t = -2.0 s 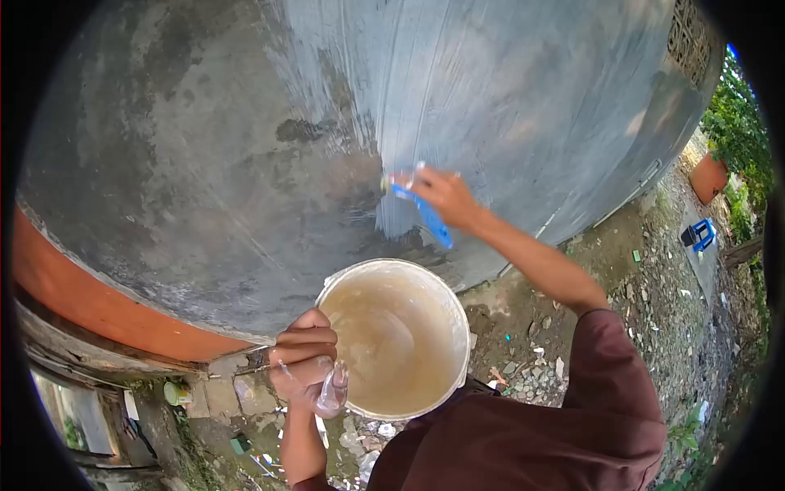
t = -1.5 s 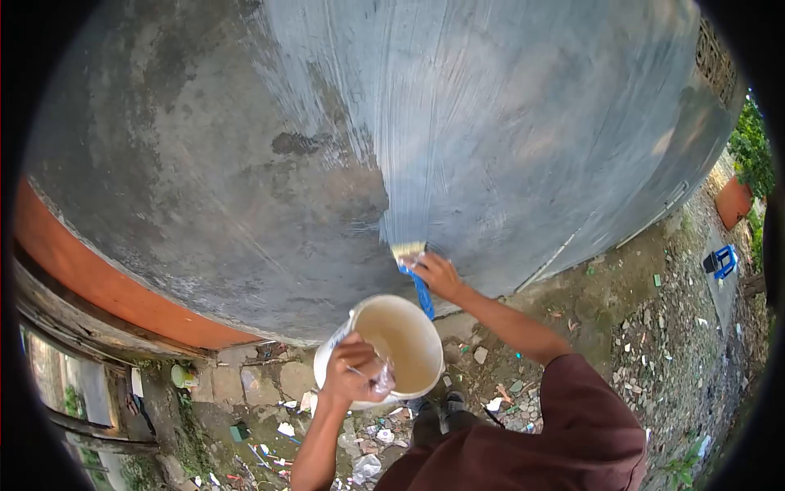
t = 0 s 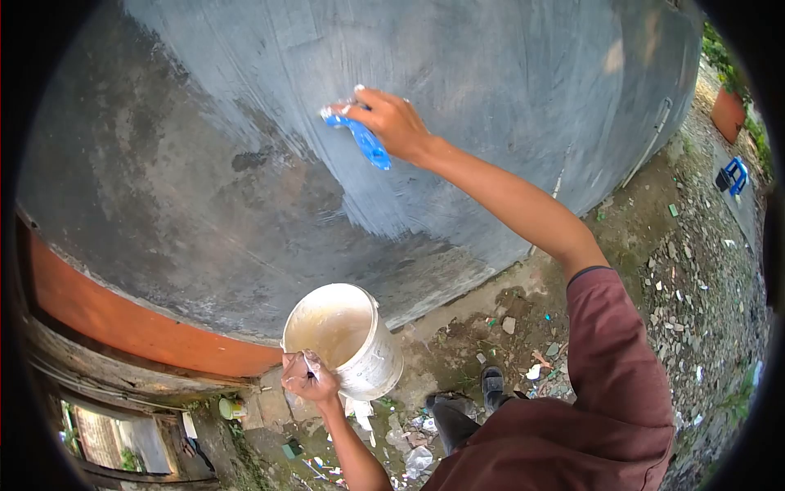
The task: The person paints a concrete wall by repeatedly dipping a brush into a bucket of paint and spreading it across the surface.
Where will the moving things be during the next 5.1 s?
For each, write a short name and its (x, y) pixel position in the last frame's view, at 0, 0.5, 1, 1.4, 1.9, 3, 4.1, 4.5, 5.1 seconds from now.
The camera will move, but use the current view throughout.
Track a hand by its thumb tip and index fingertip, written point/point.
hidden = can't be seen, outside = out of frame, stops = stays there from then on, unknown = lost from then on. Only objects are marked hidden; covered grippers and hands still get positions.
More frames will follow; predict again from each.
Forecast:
blue-handled paintbrush: (356, 129) (422, 280) (344, 117) (318, 140) (374, 195) (425, 254) (479, 275) (431, 261) (497, 389)
white plastic paint bucket: (341, 340) (321, 319) (298, 330) (266, 327) (272, 339) (373, 322) (385, 338) (394, 330) (404, 322)
left hand: (310, 349)/(319, 366) (296, 327)/(299, 343) (273, 327)/(274, 339) (243, 332)/(242, 344) (250, 338)/(248, 349) (350, 325)/(349, 315) (364, 321)/(363, 314) (371, 321)/(371, 319) (386, 327)/(372, 330)
right hand: (357, 122)/(337, 110) (418, 283)/(421, 277) (311, 113)/(321, 115) (299, 133)/(315, 112) (356, 177)/(373, 170) (416, 241)/(426, 239) (478, 267)/(482, 269) (422, 255)/(431, 249) (499, 382)/(501, 381)

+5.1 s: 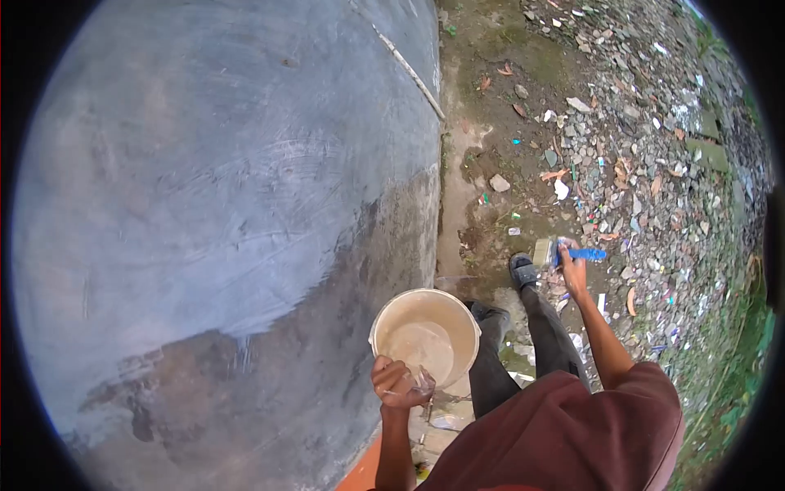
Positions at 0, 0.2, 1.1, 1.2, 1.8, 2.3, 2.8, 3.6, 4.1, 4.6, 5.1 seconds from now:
blue-handled paintbrush: (568, 254) (575, 285) (449, 432) (448, 441) (441, 463) (446, 488) (451, 490) (456, 463) (446, 481) (454, 479) (422, 277)
white plastic paint bucket: (424, 339) (431, 356) (448, 482) (446, 489) outside outside outside outside outside outside (401, 426)
left hand: (417, 365)/(410, 384) (440, 383)/(425, 408) outside outside outside outside outside outside outside outside (390, 446)/(393, 452)
right hand: (561, 247)/(561, 243) (565, 279)/(560, 265) (452, 439)/(441, 425) (452, 448)/(441, 435) (444, 469)/(438, 460) outside/(432, 488) outside/(439, 490) (456, 468)/(450, 457) outside/(449, 486) outside/(449, 483) (412, 280)/(411, 257)

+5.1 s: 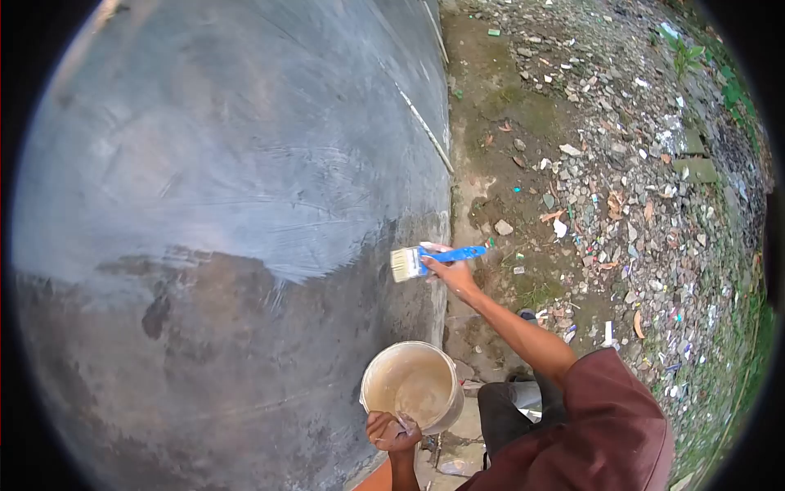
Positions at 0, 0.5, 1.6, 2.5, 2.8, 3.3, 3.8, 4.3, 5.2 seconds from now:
blue-handled paintbrush: (433, 259) (429, 220) (398, 238) (409, 234) (440, 213) (419, 226) (454, 213) (432, 219) (529, 289)
white plastic paint bucket: (412, 388) (442, 331) (438, 316) (452, 308) (455, 308) (452, 304) (455, 304) (461, 296) (509, 297)
left hand: (401, 412)/(403, 418) (434, 350)/(436, 352) (435, 335)/(428, 342) (454, 318)/(453, 328) (447, 313)/(446, 322) (454, 312)/(453, 320) (449, 314)/(448, 321) (456, 306)/(453, 312) (512, 313)/(505, 314)
right hand: (425, 259)/(424, 245) (423, 219)/(426, 212) (391, 243)/(387, 230) (405, 239)/(398, 228) (435, 212)/(435, 208) (416, 219)/(413, 213) (448, 209)/(450, 211) (429, 218)/(425, 213) (523, 293)/(523, 289)

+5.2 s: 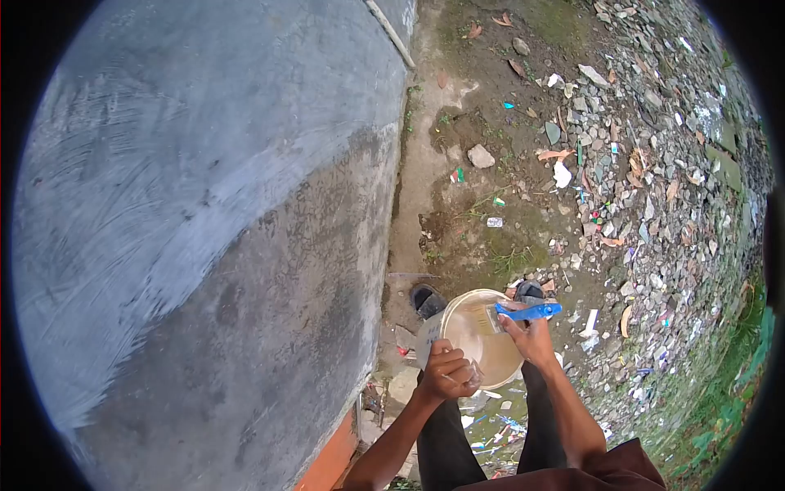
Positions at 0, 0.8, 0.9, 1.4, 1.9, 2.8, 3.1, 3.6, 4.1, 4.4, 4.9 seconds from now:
blue-handled paintbrush: (515, 314) (527, 305) (526, 299) (491, 290) (506, 296) (512, 266) (502, 198) (407, 130) (388, 140) (417, 127) (411, 134)
white plastic paint bucket: (476, 340) (485, 311) (484, 306) (493, 304) (505, 296) (504, 271) (459, 253) (411, 232) (418, 227) (412, 227) (410, 224)
left hand: (475, 371)/(462, 376) (449, 329)/(445, 298) (459, 327)/(449, 288) (476, 334)/(460, 287) (475, 327)/(463, 278) (483, 299)/(468, 263) (441, 273)/(435, 257) (394, 246)/(392, 236) (398, 240)/(393, 231) (394, 239)/(391, 231) (391, 234)/(388, 226)
right hand: (503, 321)/(504, 309) (522, 314)/(525, 301) (525, 305)/(530, 292) (488, 291)/(491, 283) (503, 300)/(501, 299) (516, 275)/(516, 268) (502, 196)/(496, 196) (407, 129)/(404, 132) (387, 140)/(385, 140) (414, 127)/(415, 131) (412, 131)/(412, 133)

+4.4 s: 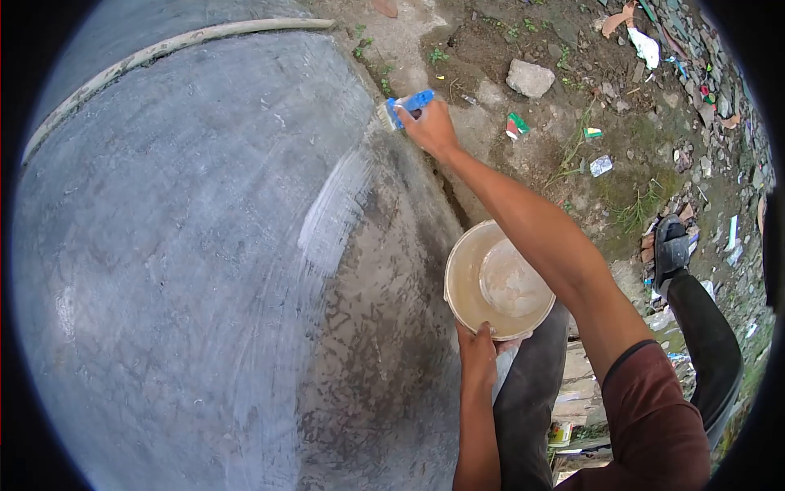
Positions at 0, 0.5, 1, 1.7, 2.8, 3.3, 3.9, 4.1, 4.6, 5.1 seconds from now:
blue-handled paintbrush: (405, 107) (404, 122) (392, 142) (399, 109) (368, 184) (372, 170) (376, 234) (396, 146) (357, 447) (368, 248)
white plastic paint bucket: (500, 280) (494, 277) (499, 282) (498, 279) (463, 275) (484, 245) (485, 255) (478, 261) (498, 279) (558, 329)
left hand: (482, 323)/(472, 302) (475, 320)/(464, 298) (477, 323)/(466, 303) (475, 321)/(463, 299) (461, 324)/(438, 304) (486, 293)/(463, 273) (486, 300)/(462, 286) (483, 306)/(460, 291) (504, 327)/(473, 316) (554, 366)/(533, 351)
right hand: (400, 111)/(406, 113) (403, 118)/(406, 119) (392, 139)/(386, 135) (397, 104)/(394, 106) (359, 199)/(356, 194) (367, 184)/(386, 182) (372, 237)/(373, 232) (393, 150)/(392, 146) (367, 460)/(353, 449) (363, 264)/(364, 254)

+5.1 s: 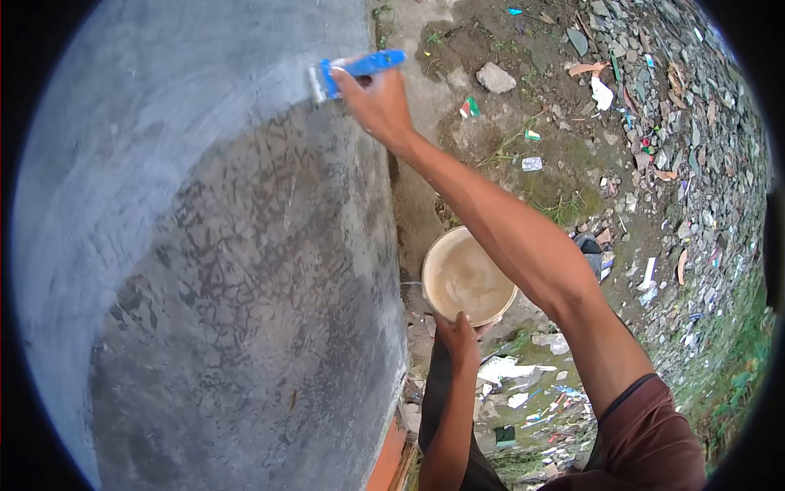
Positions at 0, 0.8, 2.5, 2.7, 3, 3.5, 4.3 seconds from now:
blue-handled paintbrush: (347, 72) (355, 150) (460, 209) (294, 242) (371, 115) (330, 128) (366, 97)
white plastic paint bucket: (470, 276) (425, 279) (444, 266) (442, 255) (442, 256) (435, 248) (443, 253)
left hand: (462, 315)/(439, 299) (419, 312)/(393, 293) (442, 299)/(412, 282) (437, 295)/(409, 284) (435, 293)/(407, 277) (421, 286)/(392, 261) (420, 285)/(397, 257)
right hand: (337, 79)/(337, 82) (344, 153)/(341, 149) (456, 212)/(452, 209) (297, 240)/(289, 223) (363, 113)/(362, 113) (323, 128)/(320, 129) (366, 93)/(360, 94)

